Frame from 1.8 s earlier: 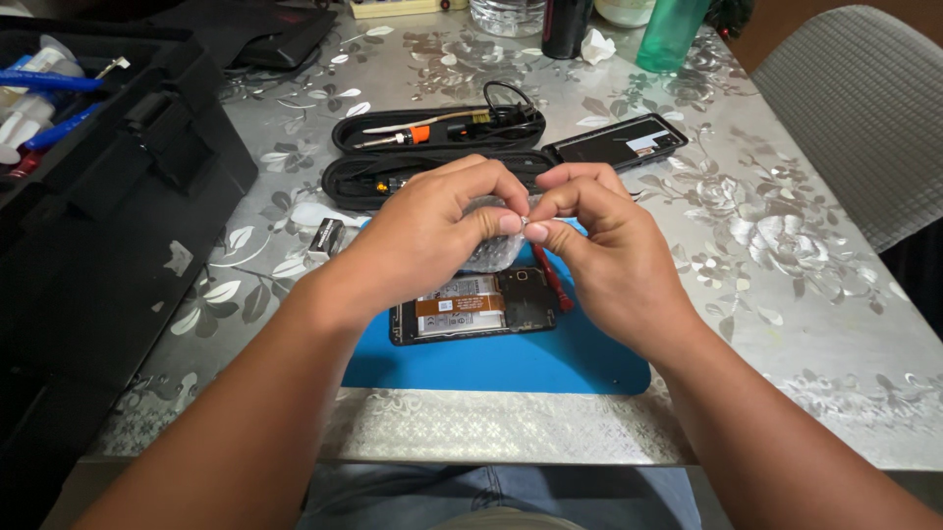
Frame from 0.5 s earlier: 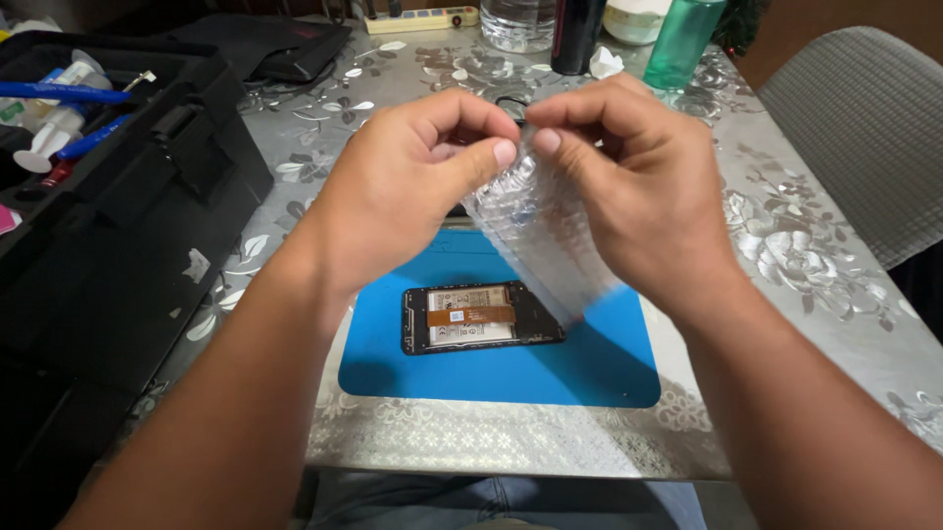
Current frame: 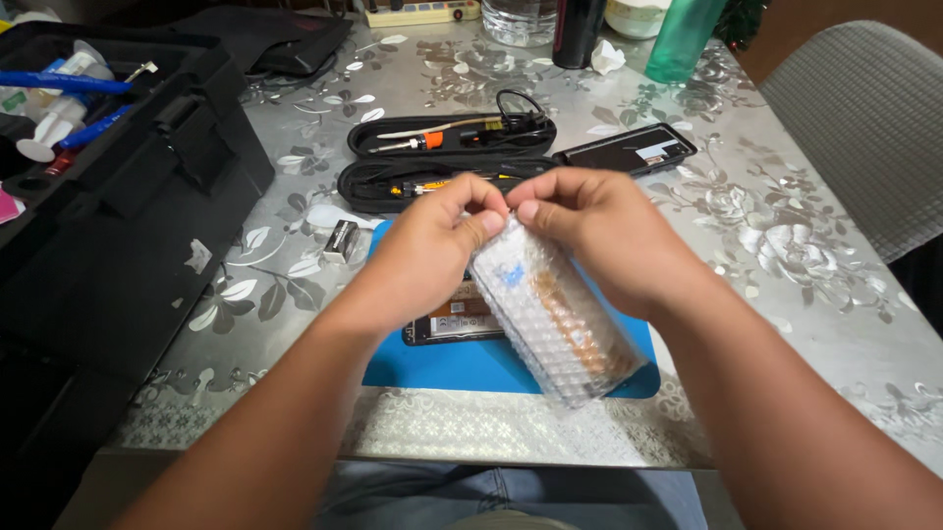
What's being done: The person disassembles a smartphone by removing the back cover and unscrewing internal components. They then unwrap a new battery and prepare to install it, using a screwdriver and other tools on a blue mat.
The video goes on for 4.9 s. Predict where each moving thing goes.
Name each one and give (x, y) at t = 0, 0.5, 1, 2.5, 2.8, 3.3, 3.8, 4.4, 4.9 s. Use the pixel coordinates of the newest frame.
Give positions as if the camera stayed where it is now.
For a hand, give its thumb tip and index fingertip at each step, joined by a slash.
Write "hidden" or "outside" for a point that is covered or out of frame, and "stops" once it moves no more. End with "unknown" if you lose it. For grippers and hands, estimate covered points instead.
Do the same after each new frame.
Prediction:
clear bubble wrap pouch: (554, 314) (551, 335) (557, 341) (537, 336) (505, 313) (517, 321) (512, 323) (504, 326) (518, 334)
replacement phone screen with orange flex cable: (556, 315) (553, 337) (559, 341) (538, 338) (507, 318) (518, 329) (512, 333) (505, 335) (520, 343)
left hand: (504, 216)/(503, 221) (500, 241)/(502, 250) (505, 256)/(511, 247) (499, 236)/(485, 217) (499, 241)/(509, 238) (514, 240)/(516, 250) (510, 245)/(512, 267) (496, 231)/(502, 235) (511, 234)/(518, 251)
right hand: (521, 208)/(510, 209) (522, 234)/(519, 225) (529, 242)/(525, 233) (539, 233)/(536, 226) (538, 228)/(539, 214) (521, 242)/(529, 228) (543, 232)/(550, 238) (517, 244)/(522, 230) (520, 239)/(536, 235)

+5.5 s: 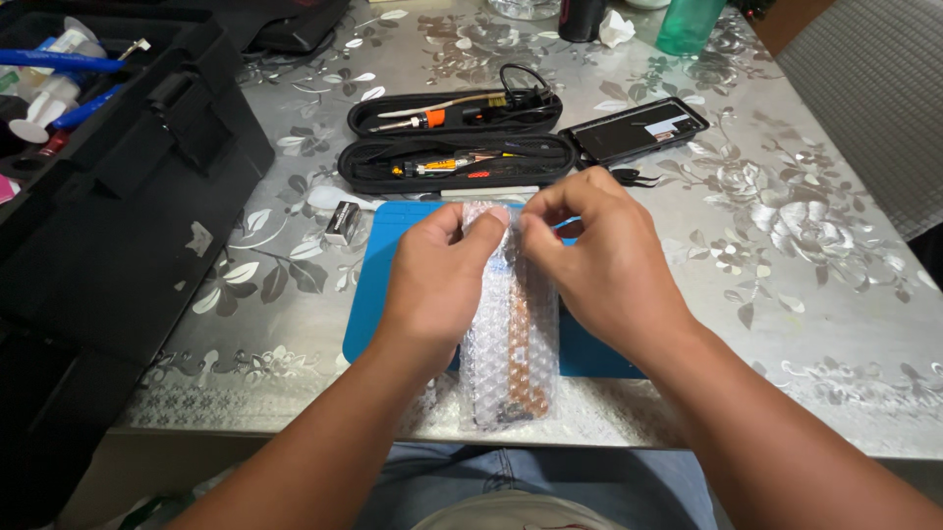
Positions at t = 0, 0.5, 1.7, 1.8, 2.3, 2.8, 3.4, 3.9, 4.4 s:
clear bubble wrap pouch: (510, 318) (519, 321) (522, 329) (524, 328) (511, 320) (509, 344) (484, 326) (468, 312) (476, 269)
replacement phone screen with orange flex cable: (510, 327) (520, 330) (524, 336) (525, 336) (512, 327) (508, 351) (481, 332) (462, 315) (483, 267)
left hand: (500, 213)/(513, 226) (509, 214)/(516, 230) (509, 229)/(504, 236) (510, 230)/(503, 236) (501, 224)/(502, 233) (528, 267)/(533, 257) (508, 282)/(521, 269) (498, 260)/(508, 253) (485, 339)/(464, 206)
right hand: (529, 227)/(536, 219) (527, 224)/(537, 217) (535, 231)/(551, 221) (536, 228)/(551, 214) (522, 239)/(528, 217) (546, 221)/(549, 232) (552, 248)/(534, 247) (543, 256)/(533, 254) (548, 228)/(534, 241)

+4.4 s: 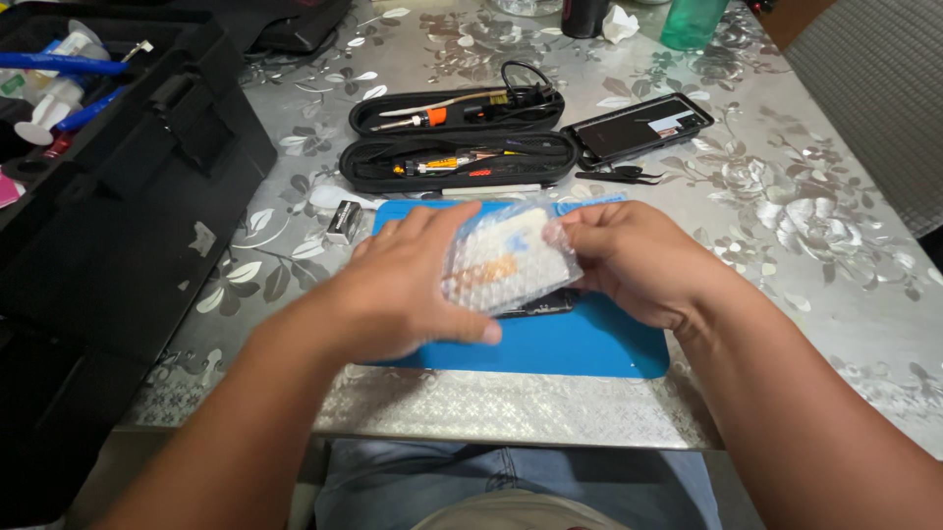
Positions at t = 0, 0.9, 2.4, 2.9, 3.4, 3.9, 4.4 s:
clear bubble wrap pouch: (479, 269) (395, 260) (264, 245) stops
replacement phone screen with orange flex cable: (486, 266) (547, 213) (443, 243) (437, 273) (424, 269) (402, 269) (424, 265)
opened smartphone with exposed battery: (523, 303) (523, 303) (482, 292) (488, 305) stops
left hand: (487, 339)/(467, 206) (373, 332)/(362, 216) (423, 231)/(439, 236) (420, 268)/(436, 272) (410, 276)/(426, 271) (392, 280)/(399, 260) (406, 280)/(418, 258)
right hand: (552, 227)/(537, 241) (630, 178)/(608, 186) (543, 323)/(546, 297) (563, 266)/(571, 249) (569, 274)/(572, 255) stops

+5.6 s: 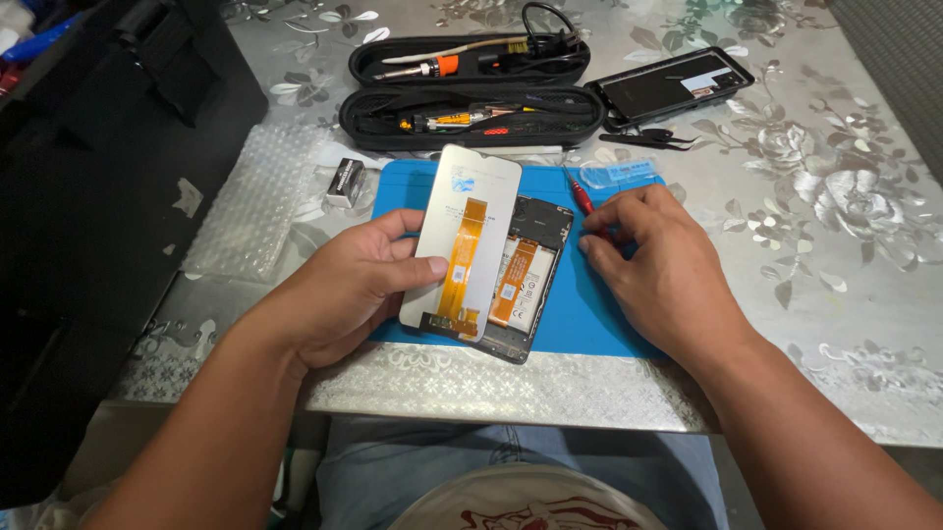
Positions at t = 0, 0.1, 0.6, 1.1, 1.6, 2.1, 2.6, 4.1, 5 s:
replacement phone screen with orange flex cable: (461, 243) (460, 244) (460, 244) (462, 247) (460, 243) (479, 233) (485, 231) (456, 224) (457, 224)
red precision screwdriver: (582, 200) (581, 202) (633, 192) (653, 176) (656, 193) (633, 239) (638, 251) (625, 252) (623, 241)
left hand: (443, 263)/(459, 237) (441, 263)/(458, 237) (441, 261)/(455, 232) (443, 263)/(456, 238) (443, 260)/(456, 233) (449, 229)/(480, 209) (457, 224)/(486, 210) (427, 203)/(456, 206) (426, 204)/(455, 207)
right hand: (588, 246)/(590, 225) (592, 242)/(594, 223) (635, 199)/(654, 167) (634, 197)/(675, 139) (648, 180)/(718, 114) (618, 198)/(604, 172) (621, 193)/(596, 189) (614, 189)/(587, 198) (636, 172)/(585, 202)

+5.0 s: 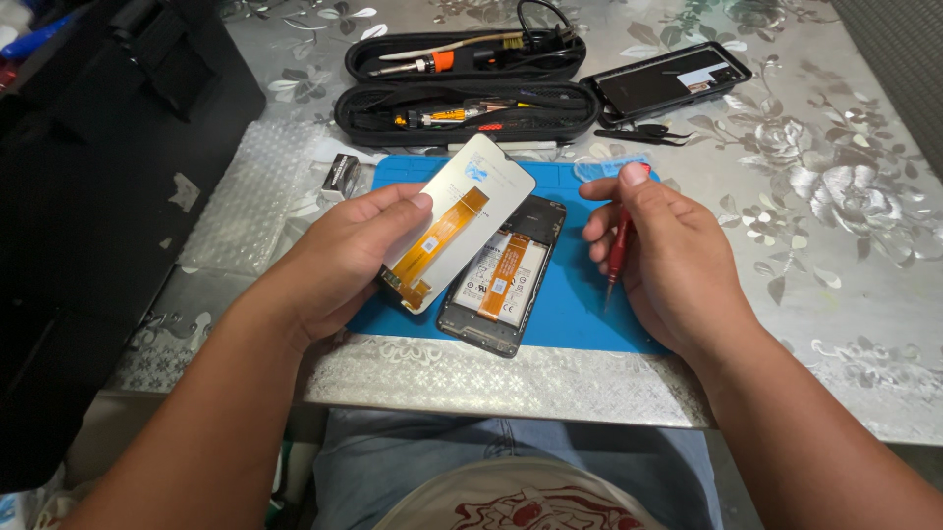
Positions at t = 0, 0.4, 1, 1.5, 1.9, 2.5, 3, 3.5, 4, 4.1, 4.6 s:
clear bubble wrap pouch: (250, 197) (250, 197) (250, 197) (250, 197) (250, 197) (250, 197) (256, 266) (293, 266) (279, 228) (283, 224) (353, 169)
replacement phone screen with orange flex cable: (455, 222) (409, 185) (260, 198) (261, 199) (254, 229) (245, 243) (262, 261) (296, 253) (295, 219) (301, 210) (365, 163)
red precision screwdriver: (620, 237) (623, 240) (603, 245) (592, 258) (597, 257) (598, 252) (594, 254) (568, 243) (527, 225) (519, 224) (513, 194)
left hand: (424, 202)/(453, 205) (371, 179)/(395, 168) (247, 189)/(212, 158) (313, 238)/(255, 180) (302, 273)/(274, 217) (304, 268)/(262, 203) (314, 271)/(255, 217) (291, 243)/(269, 208) (273, 209)/(259, 168) (277, 196)/(278, 166) (332, 168)/(342, 129)
right hand: (634, 168)/(583, 198) (631, 169)/(584, 199) (595, 183)/(559, 209) (580, 200)/(545, 226) (587, 199)/(551, 225) (588, 192)/(552, 218) (583, 194)/(546, 219) (554, 183)/(522, 212) (513, 170)/(486, 198) (507, 166)/(480, 197) (501, 130)/(474, 158)

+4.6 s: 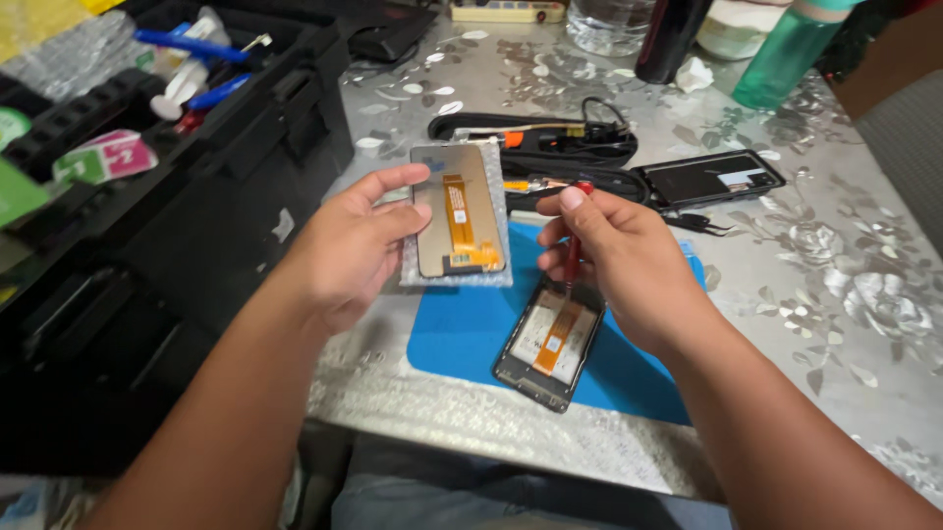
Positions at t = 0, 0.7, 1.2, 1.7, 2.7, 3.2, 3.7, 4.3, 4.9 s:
clear bubble wrap pouch: (458, 213) (458, 63) (442, 67) (458, 79) (491, 107) stops
replacement phone screen with orange flex cable: (457, 209) (458, 63) (443, 63) (457, 75) (490, 106) stops
opened smartphone with exposed battery: (554, 336) (554, 336) (554, 336) (554, 336) (554, 336) (560, 306) (549, 302) stops
red precision screwdriver: (573, 249) (552, 122) (547, 57) (548, 71) (661, 224) (687, 267) (699, 210) (627, 224) (624, 229)
left hand: (419, 210)/(428, 178) (442, 76)/(440, 58) (437, 76)/(426, 58) (454, 91)/(454, 96) (550, 242)/(556, 216) (593, 358)/(553, 245) (540, 348)/(562, 234) (556, 338)/(556, 239) (552, 345)/(564, 232)
right hand: (570, 194)/(541, 215) (571, 67)/(540, 90) (567, 34)/(554, 49) (566, 53)/(554, 69) (672, 218)/(657, 212) (681, 260)/(672, 252) (703, 216)/(738, 162) (635, 227)/(660, 184) (626, 229)/(651, 183)

